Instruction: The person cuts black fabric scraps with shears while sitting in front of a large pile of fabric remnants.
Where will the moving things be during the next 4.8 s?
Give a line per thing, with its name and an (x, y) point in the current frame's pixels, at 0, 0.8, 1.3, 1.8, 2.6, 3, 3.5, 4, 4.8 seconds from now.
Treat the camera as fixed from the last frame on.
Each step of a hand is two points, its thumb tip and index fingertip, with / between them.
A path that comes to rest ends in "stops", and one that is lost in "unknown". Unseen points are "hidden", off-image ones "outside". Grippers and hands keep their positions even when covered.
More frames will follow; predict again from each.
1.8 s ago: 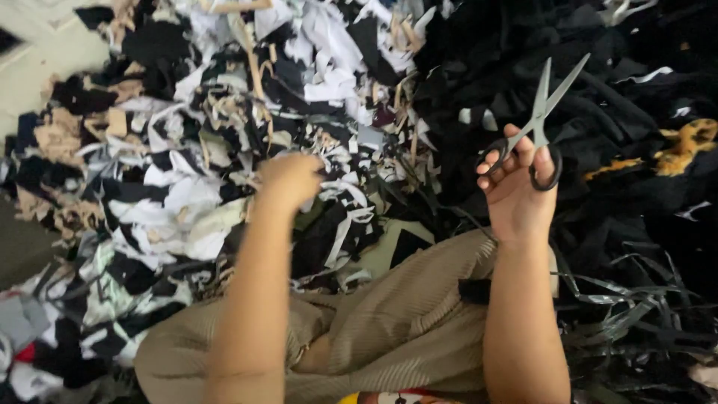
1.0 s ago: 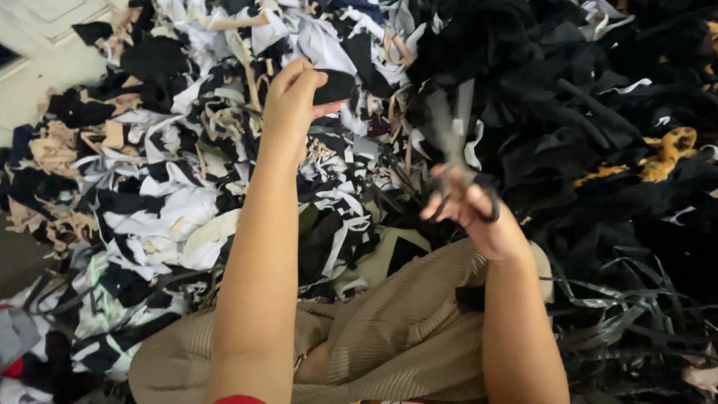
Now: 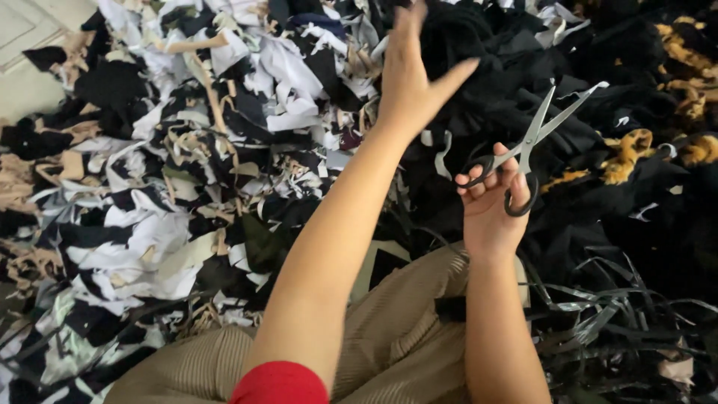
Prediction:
black-handled scissors: (525, 147) (506, 145) (492, 145) (574, 67) (472, 113) (428, 145) (403, 254) (397, 161) (416, 149)
bunch of black fabric strips: (454, 56) (413, 150) (421, 112) (431, 108) (432, 61) (366, 130) (344, 151) (345, 142) (383, 197)
left hand: (474, 65)/(418, 4) (367, 199)/(367, 206) (399, 90)/(398, 93) (383, 204)/(385, 202) (404, 98)/(415, 23) (328, 112)/(308, 97) (339, 160)/(334, 162) (335, 183)/(330, 152) (368, 190)/(374, 188)
right hand: (521, 177)/(498, 148) (496, 150)/(492, 144) (482, 151)/(474, 146) (531, 99)/(562, 82) (415, 125)/(452, 102) (409, 175)/(411, 155) (386, 292)/(394, 253) (372, 194)/(408, 149) (403, 188)/(405, 161)

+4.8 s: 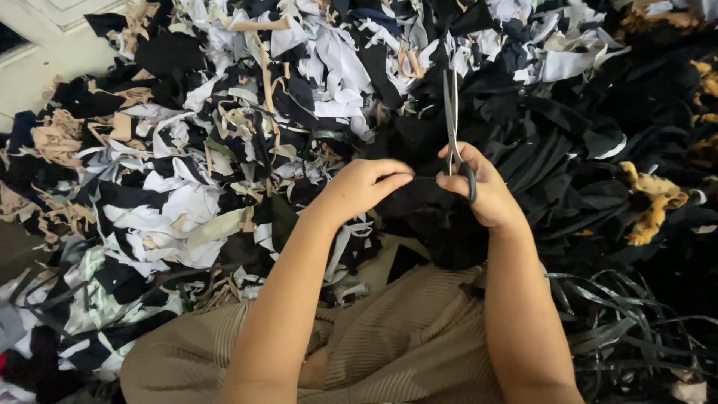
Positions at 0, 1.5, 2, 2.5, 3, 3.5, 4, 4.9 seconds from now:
black-handled scissors: (454, 146) (403, 219) (404, 212) (404, 219) (401, 222) (396, 209) (406, 142) (528, 92)
bunch of black fabric strips: (417, 189) (390, 178) (389, 186) (379, 193) (370, 199) (368, 204) (322, 191) hidden
left hand: (409, 177)/(412, 177) (383, 185)/(369, 188) (389, 199)/(372, 196) (384, 205)/(366, 200) (377, 212)/(361, 202) (379, 217)/(366, 205) (330, 191)/(312, 183) (361, 165)/(359, 154)
right hand: (437, 182)/(440, 157) (406, 240)/(400, 229) (422, 238)/(397, 228) (427, 242)/(389, 229) (430, 243)/(391, 235) (429, 223)/(382, 228) (397, 182)/(422, 141) (498, 109)/(525, 102)

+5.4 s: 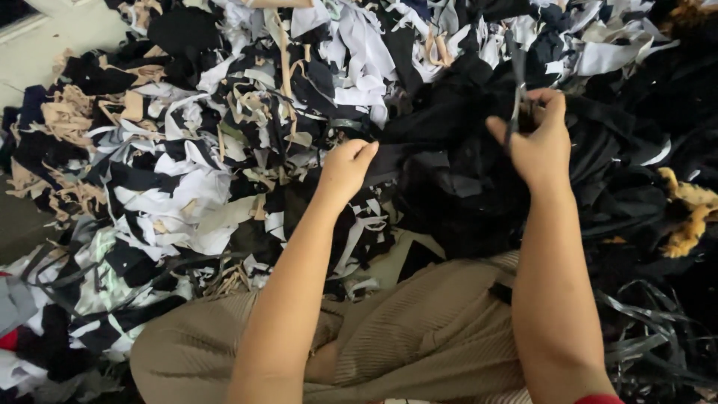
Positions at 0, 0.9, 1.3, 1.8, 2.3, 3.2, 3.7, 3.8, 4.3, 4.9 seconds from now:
black-handled scissors: (517, 103) (406, 202) (419, 199) (421, 197) (430, 191) (406, 190) (399, 190) (397, 192) (383, 177) (431, 133)
long black fabric strip: (426, 146) (353, 175) (342, 184) (326, 195) (393, 152) (373, 162) (369, 167) (367, 168) (364, 182) (337, 173)
left hand: (377, 144)/(375, 152) (322, 197)/(319, 184) (300, 220)/(296, 211) (261, 228)/(256, 224) (397, 136)/(388, 152) (385, 180)/(378, 168) (385, 191)/(372, 179) (385, 192)/(372, 179) (385, 207)/(371, 191) (328, 180)/(303, 164)
right hand: (493, 122)/(532, 101) (420, 207)/(400, 214) (430, 212)/(417, 207) (432, 209)/(418, 203) (445, 210)/(429, 201) (432, 203)/(410, 201) (420, 203)/(402, 196) (416, 206)/(396, 200) (414, 185)/(382, 191) (440, 153)/(422, 145)

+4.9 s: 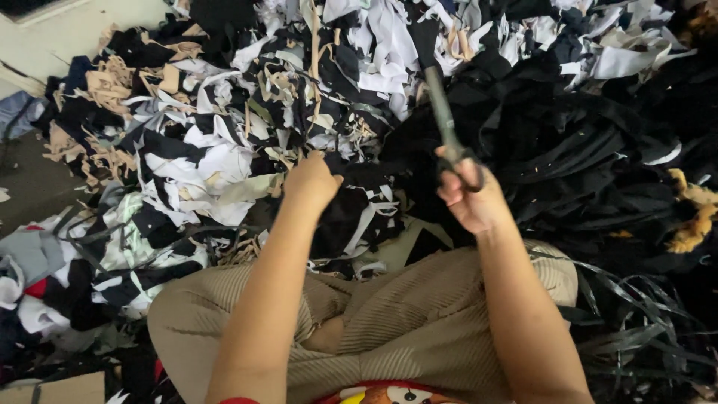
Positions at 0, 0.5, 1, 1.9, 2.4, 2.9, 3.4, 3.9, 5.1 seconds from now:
black-handled scissors: (451, 140) (510, 138) (526, 116) (447, 109) (475, 94) (482, 109) (677, 37) (499, 175) outside
wide black fabric piece: hidden (441, 163) (460, 128) (391, 137) (399, 139) (433, 114) (521, 110) (436, 164) (514, 11)
left hand: (345, 180)/(321, 163) (411, 166)/(406, 154) (412, 144)/(411, 123) (346, 147)/(343, 121) (346, 135)/(354, 110) (420, 145)/(371, 102) (454, 155)/(441, 165) (401, 149)/(421, 141) (460, 56)/(454, 77)
right hand: (459, 160)/(441, 151) (477, 156)/(499, 141) (507, 139)/(538, 112) (431, 143)/(451, 118) (444, 105)/(476, 82) (444, 138)/(477, 113) (607, 70)/(635, 39) (463, 217)/(481, 180) (637, 84)/(679, 42)

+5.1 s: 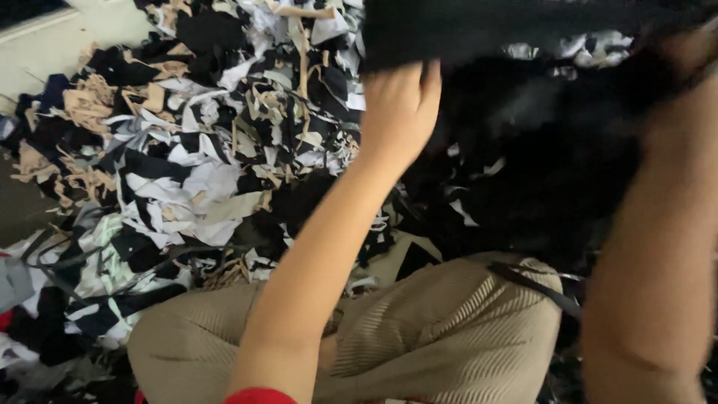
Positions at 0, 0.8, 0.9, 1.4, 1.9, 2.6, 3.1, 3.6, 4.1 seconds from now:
black-handled scissors: (705, 72) (641, 105) (655, 92) (455, 134) (652, 122) (554, 144) (501, 213) (450, 269) (438, 238)
wide black fabric piece: (482, 28) (421, 106) (415, 89) (387, 130) (476, 120) (450, 155) (428, 187) (398, 226) (391, 242)
left hand: (437, 67)/(432, 86) (269, 113)/(289, 91) (302, 94)/(292, 92) (376, 136)/(384, 118) (336, 115)/(355, 108) (379, 142)/(384, 120) (395, 178)/(395, 186) (399, 226)/(401, 221) (396, 234)/(388, 209)
right hand: (591, 93)/(622, 57) (609, 123)/(650, 92) (614, 112)/(666, 92) (438, 137)/(432, 150) (605, 96)/(655, 100) (518, 168)/(559, 154) (499, 231)/(487, 217) (472, 304)/(446, 280) (463, 252)/(443, 250)

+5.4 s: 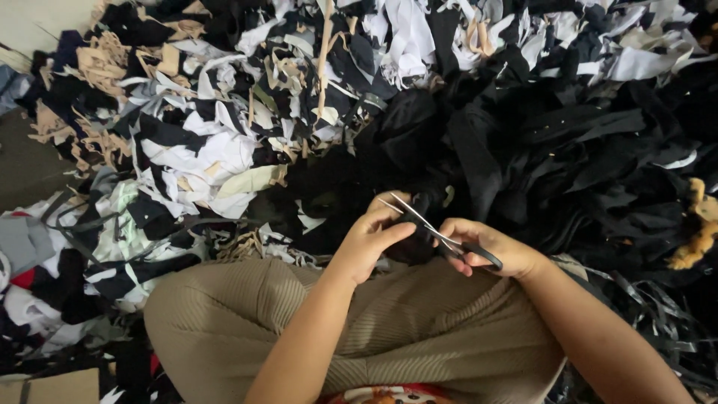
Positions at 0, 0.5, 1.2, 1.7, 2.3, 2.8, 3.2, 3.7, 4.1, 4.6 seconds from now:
black-handled scissors: (438, 236) (440, 227) (437, 234) (436, 233) (471, 179) (636, 49) (478, 175) (443, 129) (447, 165) (426, 171)
wide black fabric piece: (415, 233) (419, 241) (417, 254) (416, 252) (419, 241) (431, 144) (412, 84) (387, 65) (362, 164) (352, 193)
left hand: (413, 231)/(407, 225) (430, 232)/(425, 223) (436, 246)/(433, 235) (435, 248)/(431, 233) (437, 248)/(428, 232) (387, 127)/(389, 129) (338, 70)/(362, 34) (290, 69)/(330, 35) (248, 153)/(262, 136) (289, 205)/(288, 204)
right hand: (470, 260)/(437, 245) (476, 250)/(443, 237) (485, 243)/(426, 233) (488, 249)/(444, 249) (442, 228)/(446, 183) (601, 36)/(652, 36) (445, 224)/(460, 187) (416, 179)/(395, 119) (451, 198)/(437, 170) (420, 208)/(434, 169)

